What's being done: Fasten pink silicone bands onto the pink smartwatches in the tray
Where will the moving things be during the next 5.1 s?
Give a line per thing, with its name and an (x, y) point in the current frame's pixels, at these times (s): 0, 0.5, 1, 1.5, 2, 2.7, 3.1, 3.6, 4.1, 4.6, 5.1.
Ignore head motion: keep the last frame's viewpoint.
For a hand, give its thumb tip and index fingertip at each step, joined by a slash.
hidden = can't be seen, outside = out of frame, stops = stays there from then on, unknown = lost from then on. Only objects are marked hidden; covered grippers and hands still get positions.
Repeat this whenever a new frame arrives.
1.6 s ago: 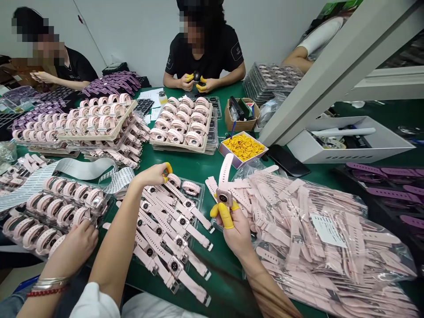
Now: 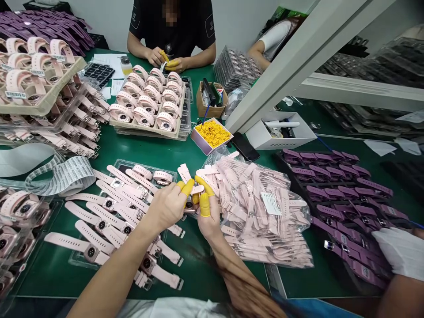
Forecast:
pink smartwatch: (192, 198) (194, 198) (195, 199) (195, 200) (169, 192) (170, 191) (168, 192) (168, 191) (194, 194) (195, 198) (179, 194)
left hand: (181, 196)/(191, 186) (180, 195)/(185, 190) (183, 195)/(188, 192) (193, 204)/(202, 191) (156, 171)/(161, 171) (163, 172)/(169, 171) (162, 170)/(168, 170) (160, 169)/(165, 167) (192, 202)/(197, 184) (190, 201)/(194, 183) (183, 181)/(176, 185)
right hand: (202, 195)/(196, 185) (198, 191)/(199, 184) (198, 191)/(199, 185) (190, 197)/(191, 189) (178, 202)/(178, 194) (180, 207)/(175, 201) (179, 208)/(175, 203) (179, 208)/(175, 204) (199, 197)/(198, 188) (189, 200)/(188, 192) (185, 204)/(184, 197)

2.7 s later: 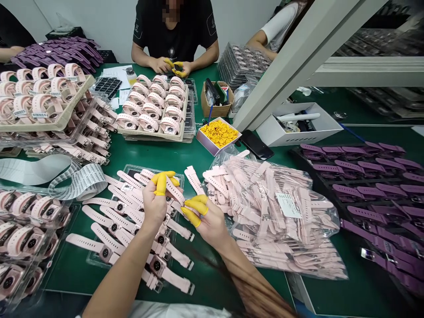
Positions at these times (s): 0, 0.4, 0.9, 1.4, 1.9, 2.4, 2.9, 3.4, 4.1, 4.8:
pink smartwatch: (175, 194) (174, 196) (173, 195) (200, 197) (201, 201) (184, 197) (187, 198) (199, 198) (196, 200) (194, 200)
left hand: (166, 176)/(173, 175) (166, 174)/(173, 174) (164, 173)/(170, 171) (197, 205)/(202, 186) (196, 204)/(198, 186) (187, 184)/(182, 188) (192, 197)/(189, 194) (195, 205)/(200, 189) (186, 198)/(189, 192) (189, 198)/(183, 203)
right hand: (186, 210)/(181, 204) (185, 211)/(181, 206) (185, 211)/(181, 207) (205, 199)/(204, 191) (195, 203)/(194, 195) (192, 207)/(189, 200) (195, 204)/(189, 197) (203, 199)/(202, 197) (192, 206)/(191, 196) (197, 206)/(194, 193)

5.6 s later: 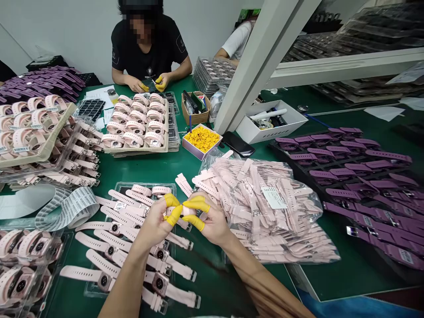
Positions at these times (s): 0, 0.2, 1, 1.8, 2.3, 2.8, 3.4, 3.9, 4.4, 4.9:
pink smartwatch: (187, 210) (188, 209) (185, 215) (180, 213) (182, 213) (178, 215) (112, 186) (120, 192) (122, 190) (122, 190)
pink smartwatch: hidden hidden hidden hidden hidden hidden (163, 212) (173, 215) (187, 222) (201, 208)
left hand: (183, 210)/(181, 215) (184, 209)/(183, 212) (185, 213)/(179, 206) (185, 209)/(177, 203) (186, 212)/(176, 203) (190, 217)/(181, 209) (109, 176)/(111, 175) (115, 180)/(117, 175) unknown
right hand: (186, 217)/(183, 207) (186, 214)/(185, 204) (194, 219)/(188, 208) (188, 219)/(184, 207) (186, 219)/(186, 206) (181, 224)/(181, 210) (172, 221)/(173, 216) (192, 223)/(186, 213) (227, 262)/(203, 223) (236, 230)/(228, 217)

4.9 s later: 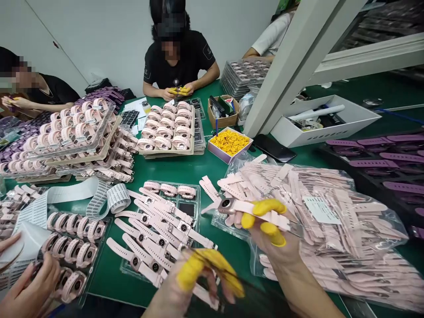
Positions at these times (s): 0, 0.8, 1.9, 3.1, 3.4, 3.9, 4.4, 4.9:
pink smartwatch: (226, 204) (218, 208) (215, 208) (191, 208) (191, 209) (190, 208) (191, 207) (193, 215)
left hand: (207, 247)/(239, 269) (204, 212)/(214, 196) (200, 212)/(209, 204) (172, 192)/(179, 192) (171, 191)/(176, 193) (177, 191)/(176, 193) (180, 190)/(179, 193) (184, 192)/(185, 194)
right hand: (263, 228)/(255, 216) (223, 205)/(212, 196) (212, 206)/(209, 199) (200, 218)/(196, 207) (201, 219)/(198, 209) (201, 222)/(198, 216) (201, 221)/(197, 216) (202, 225)/(198, 219)

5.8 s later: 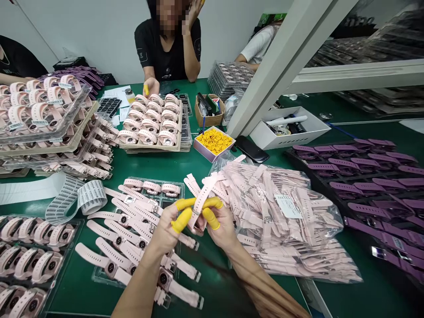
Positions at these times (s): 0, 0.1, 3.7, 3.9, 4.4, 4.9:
left hand: (197, 215)/(198, 206) (194, 210)/(195, 207) (187, 209)/(185, 208) (198, 217)/(186, 220) (194, 209)/(186, 215) (197, 214)/(182, 207)

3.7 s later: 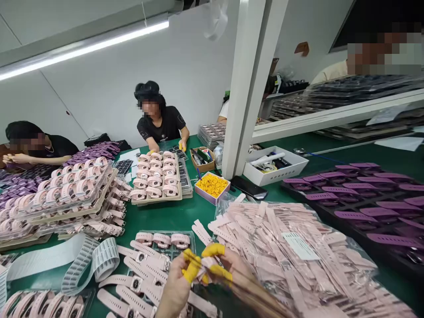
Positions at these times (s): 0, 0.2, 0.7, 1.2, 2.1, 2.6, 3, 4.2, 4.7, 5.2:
pink smartwatch: (204, 267) (207, 268) (209, 263) (207, 268) (194, 255) (182, 261) stops
pink smartwatch: hidden hidden hidden hidden (181, 288) (181, 288) (181, 288) (214, 277) (211, 263) (215, 269)
left hand: (198, 259)/(198, 260) (207, 266)/(199, 274) (203, 258)/(199, 267) (207, 264)/(193, 258) (172, 253)/(174, 242) (151, 251)/(155, 250) (139, 261)/(148, 265) (193, 256)/(201, 245) (194, 261)/(202, 248) (197, 262)/(205, 263)

